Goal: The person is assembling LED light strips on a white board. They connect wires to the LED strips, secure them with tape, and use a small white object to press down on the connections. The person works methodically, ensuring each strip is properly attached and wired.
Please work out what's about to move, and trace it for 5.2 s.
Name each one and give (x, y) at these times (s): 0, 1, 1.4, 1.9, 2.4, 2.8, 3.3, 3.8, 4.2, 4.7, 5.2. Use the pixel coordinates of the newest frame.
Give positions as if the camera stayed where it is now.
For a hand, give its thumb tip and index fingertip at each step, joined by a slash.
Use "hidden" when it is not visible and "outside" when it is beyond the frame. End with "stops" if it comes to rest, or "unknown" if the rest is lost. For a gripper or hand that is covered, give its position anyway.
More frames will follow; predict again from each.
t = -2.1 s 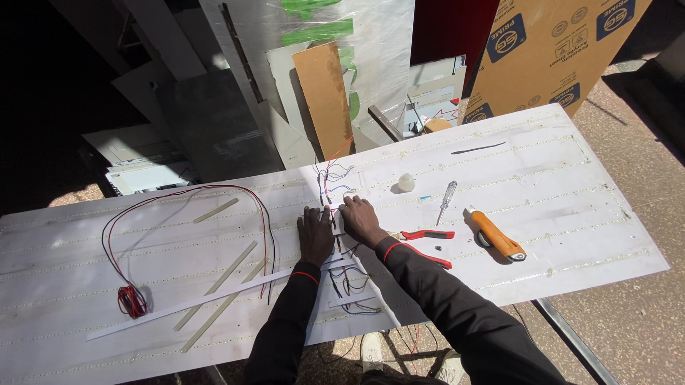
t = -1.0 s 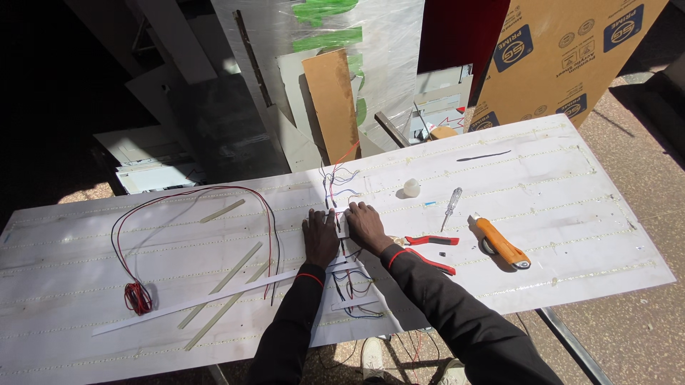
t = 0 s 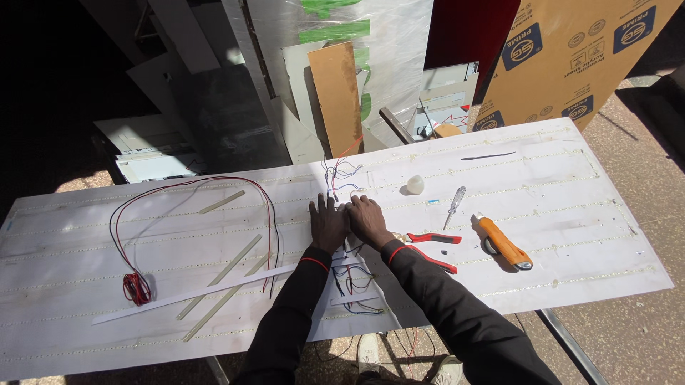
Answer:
long white plastic strip: (223, 287) (223, 287) (223, 287) (227, 282) (239, 273) (258, 263) (258, 264) (263, 262) (258, 257) (250, 260) (240, 278)
left hand: (349, 215)/(346, 206) (343, 220)/(346, 205) (343, 220)/(346, 202) (324, 254)/(327, 247) (316, 258)/(318, 248) (332, 247)/(336, 235) (325, 243)/(329, 239) (339, 236)/(342, 235) (338, 248)/(341, 248) (340, 255)/(340, 241) (326, 232)/(324, 228)
right hand: (347, 217)/(344, 210) (377, 197)/(368, 181) (378, 208)/(369, 194) (376, 206)/(368, 200) (370, 206)/(365, 202) (366, 208)/(352, 220) (362, 231)/(362, 227) (351, 246)/(349, 239) (349, 246)/(344, 246) (343, 251)/(341, 252) (339, 228)/(338, 226)

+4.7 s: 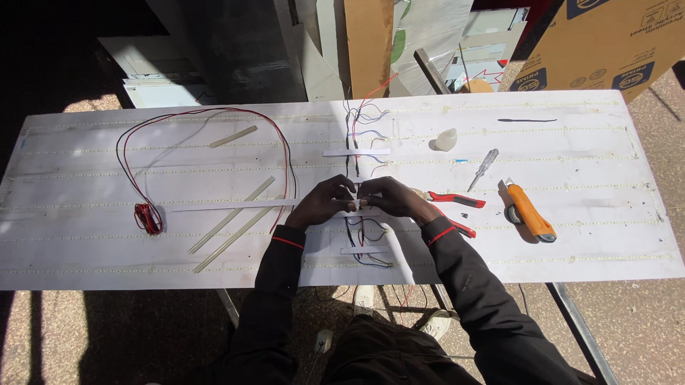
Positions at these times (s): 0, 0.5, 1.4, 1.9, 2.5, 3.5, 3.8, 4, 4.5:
long white plastic strip: (263, 203) (253, 220) (273, 188) stops
short white plastic strip: hidden (360, 177) (353, 166) (361, 163) (362, 169) (356, 162) stops
small translucent white glue bottle: (446, 140) (446, 140) (446, 140) (446, 140) (446, 140) (446, 140) (433, 143) stops
left hand: (358, 208)/(359, 195) (345, 184)/(343, 179) (340, 156)/(341, 156) (340, 165)/(338, 157) (348, 180)/(348, 174) (351, 179)/(356, 171) (359, 140)/(363, 128) stops
right hand: (361, 205)/(358, 205) (360, 181)/(358, 178) (367, 182)/(362, 173) (386, 169)/(382, 160) (390, 173)/(383, 166) (431, 151)/(463, 126) (424, 148)/(431, 138) (424, 155)/(435, 132) (367, 137)/(366, 115)

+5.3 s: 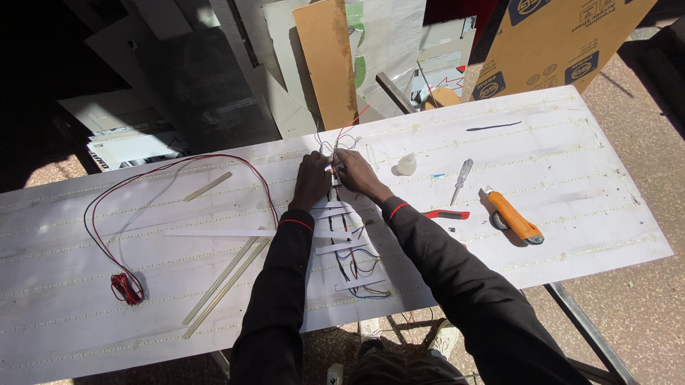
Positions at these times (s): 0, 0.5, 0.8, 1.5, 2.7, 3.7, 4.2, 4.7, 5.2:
left hand: (336, 170)/(339, 160) (337, 167)/(337, 159) (339, 168)/(338, 159) (338, 167)/(337, 158) (337, 166)/(336, 154) (328, 147)/(316, 127) (324, 132)/(321, 131) (322, 135)/(317, 135) (318, 134)/(314, 136)
right hand: (328, 172)/(325, 148) (330, 172)/(318, 148) (331, 172)/(318, 147) (331, 170)/(320, 148) (334, 170)/(320, 150) (333, 176)/(319, 150) (326, 171)/(311, 145) (316, 172)/(311, 153) (312, 173)/(313, 153)

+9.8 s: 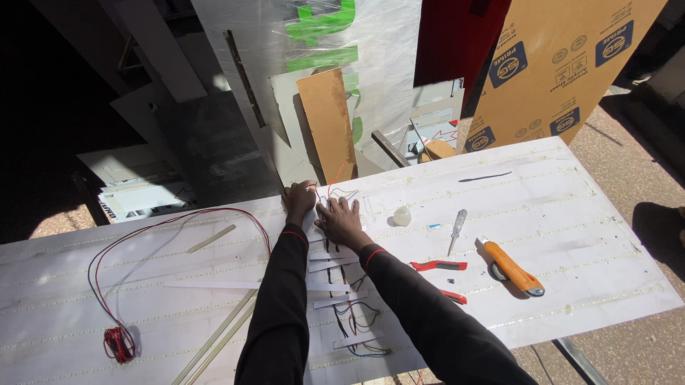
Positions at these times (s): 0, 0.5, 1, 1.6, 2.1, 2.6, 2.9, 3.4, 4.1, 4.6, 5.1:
short white plastic strip: (330, 256) (330, 256) (330, 256) (330, 256) (330, 256) (330, 256) (332, 254) (387, 237) (385, 239) stops
small translucent white glue bottle: (401, 216) (401, 216) (401, 216) (401, 216) (401, 216) (401, 216) (401, 216) (401, 216) (391, 207) (354, 208) (351, 204)
left hand: (318, 186)/(321, 180) (319, 189)/(323, 184) (327, 195)/(322, 179) (329, 196)/(327, 185) (328, 197)/(321, 185) (327, 197)/(323, 193) (327, 196)/(324, 195) (333, 205)/(323, 197) (340, 215)/(325, 191) (336, 214)/(337, 201) (338, 221)/(338, 201)
right hand: (309, 223)/(311, 204) (309, 224)/(310, 203) (309, 224)/(311, 205) (309, 225)/(311, 206) (317, 218)/(314, 207) (342, 244)/(341, 240) (351, 262)/(347, 256) (410, 250)/(404, 241) (386, 216)/(385, 193) (350, 214)/(354, 203) (349, 209)/(351, 199)

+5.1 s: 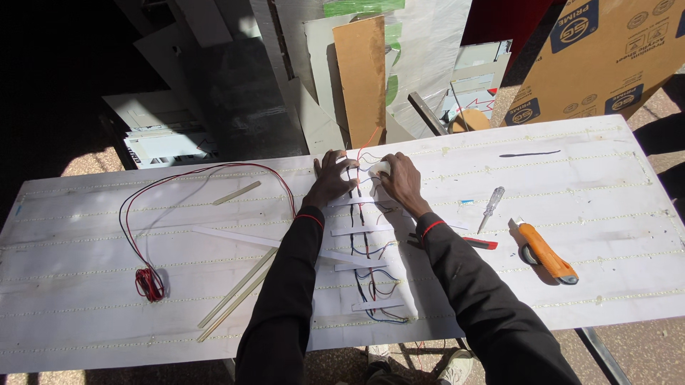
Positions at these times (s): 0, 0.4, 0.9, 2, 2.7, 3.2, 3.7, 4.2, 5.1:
short white plastic strip: (449, 225) (449, 225) (449, 225) (449, 225) (449, 225) (449, 225) (449, 225) (449, 225) (363, 197)
small translucent white glue bottle: (380, 170) (381, 173) (361, 171) (345, 174) (352, 175) (338, 180) (431, 159) (446, 173) (445, 174)
left hand: (365, 187)/(366, 166) (363, 188)/(364, 166) (368, 193)/(365, 165) (318, 178)/(330, 158) (323, 175)/(329, 157) stops
right hand: (378, 176)/(380, 165) (377, 180)/(379, 169) (355, 175)/(359, 164) (341, 182)/(345, 171) (346, 182)/(350, 171) (332, 184)/(336, 172) (424, 166)/(429, 153) (442, 179)/(451, 167) (410, 199)/(408, 197)

